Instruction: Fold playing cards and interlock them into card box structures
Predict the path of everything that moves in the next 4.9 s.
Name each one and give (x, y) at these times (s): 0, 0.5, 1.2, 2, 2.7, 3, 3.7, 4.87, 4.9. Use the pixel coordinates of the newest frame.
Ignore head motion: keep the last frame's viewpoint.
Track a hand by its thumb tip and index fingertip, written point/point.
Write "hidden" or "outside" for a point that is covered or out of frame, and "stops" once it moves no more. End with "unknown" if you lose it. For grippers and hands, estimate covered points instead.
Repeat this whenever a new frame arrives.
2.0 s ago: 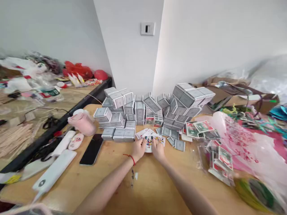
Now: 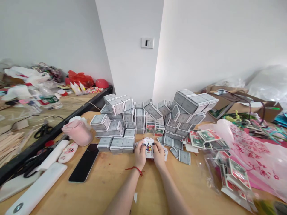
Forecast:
joker playing cards with grey backs: (149, 149) (151, 147) (152, 149) (152, 150) (151, 145) (151, 146) (151, 142) stops
left hand: (145, 145)/(147, 141) (146, 144)/(148, 141) (148, 144)/(150, 143) (148, 144)/(151, 144) (151, 144)/(151, 143) (150, 145)/(149, 149) (151, 145)/(148, 138) (147, 142)/(150, 141) (148, 143)/(150, 142)
right hand: (154, 145)/(152, 142) (155, 144)/(153, 141) (157, 146)/(155, 143) (158, 144)/(156, 146) (153, 146)/(153, 146) (152, 147)/(153, 148) (156, 145)/(158, 145) (154, 147)/(157, 148) (154, 147)/(157, 148)

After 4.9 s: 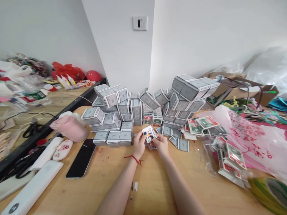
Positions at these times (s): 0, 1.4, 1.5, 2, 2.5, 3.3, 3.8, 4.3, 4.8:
joker playing cards with grey backs: (149, 134) (150, 139) (150, 140) (150, 142) (149, 142) (148, 140) (148, 140) (147, 142) (149, 143)
left hand: (145, 134)/(148, 134) (146, 136)/(148, 135) (146, 137)/(148, 136) (147, 135)/(148, 136) (147, 135)/(148, 135) (148, 136)/(148, 138) (148, 136)/(148, 138) (147, 134)/(147, 140) unknown

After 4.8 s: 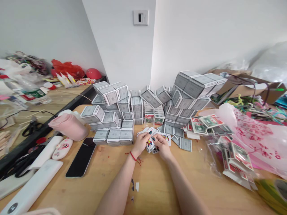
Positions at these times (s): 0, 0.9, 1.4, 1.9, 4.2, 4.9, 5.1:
joker playing cards with grey backs: (151, 142) (150, 130) (152, 135) stops
right hand: (153, 139)/(155, 142) (154, 133)/(154, 130) (157, 133)/(154, 129) (159, 133)/(157, 128) (161, 132)/(156, 129) (155, 137)/(153, 131) (155, 137)/(153, 131)

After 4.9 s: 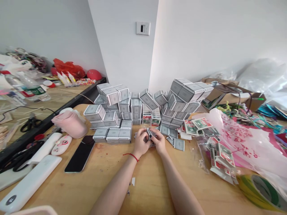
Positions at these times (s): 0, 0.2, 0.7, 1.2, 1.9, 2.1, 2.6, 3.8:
left hand: (149, 139)/(148, 140) (149, 139)/(148, 140) (149, 138)/(147, 139) (148, 138)/(149, 139) (147, 137)/(151, 135) (147, 138)/(151, 134) (149, 136)/(150, 130) (148, 138)/(153, 132)

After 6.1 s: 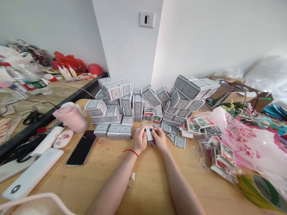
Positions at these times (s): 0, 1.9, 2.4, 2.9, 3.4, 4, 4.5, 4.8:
joker playing cards with grey backs: (150, 134) (144, 132) (150, 129) (154, 130) (152, 129) (154, 131) (153, 130) (152, 129)
right hand: (152, 131)/(153, 131) (147, 140)/(147, 129) (155, 130)/(153, 126) (159, 128)/(157, 125) (153, 132)/(157, 124) (158, 129)/(158, 124) (157, 129)/(159, 124) (154, 131)/(158, 124)

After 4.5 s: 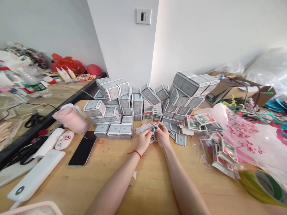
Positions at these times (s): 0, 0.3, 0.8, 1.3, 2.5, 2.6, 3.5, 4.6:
left hand: (153, 132)/(155, 127) (152, 130)/(154, 127) (152, 130)/(153, 130) (152, 130)/(153, 132) (151, 132)/(151, 132) (150, 132)/(150, 132) (153, 133)/(156, 130) (148, 129)/(148, 137)
right hand: (157, 128)/(159, 123) (154, 129)/(158, 122) (154, 129)/(158, 123) (155, 128)/(159, 124) (153, 130)/(156, 125) (152, 131)/(156, 125) (158, 126)/(158, 124) (153, 127)/(152, 134)

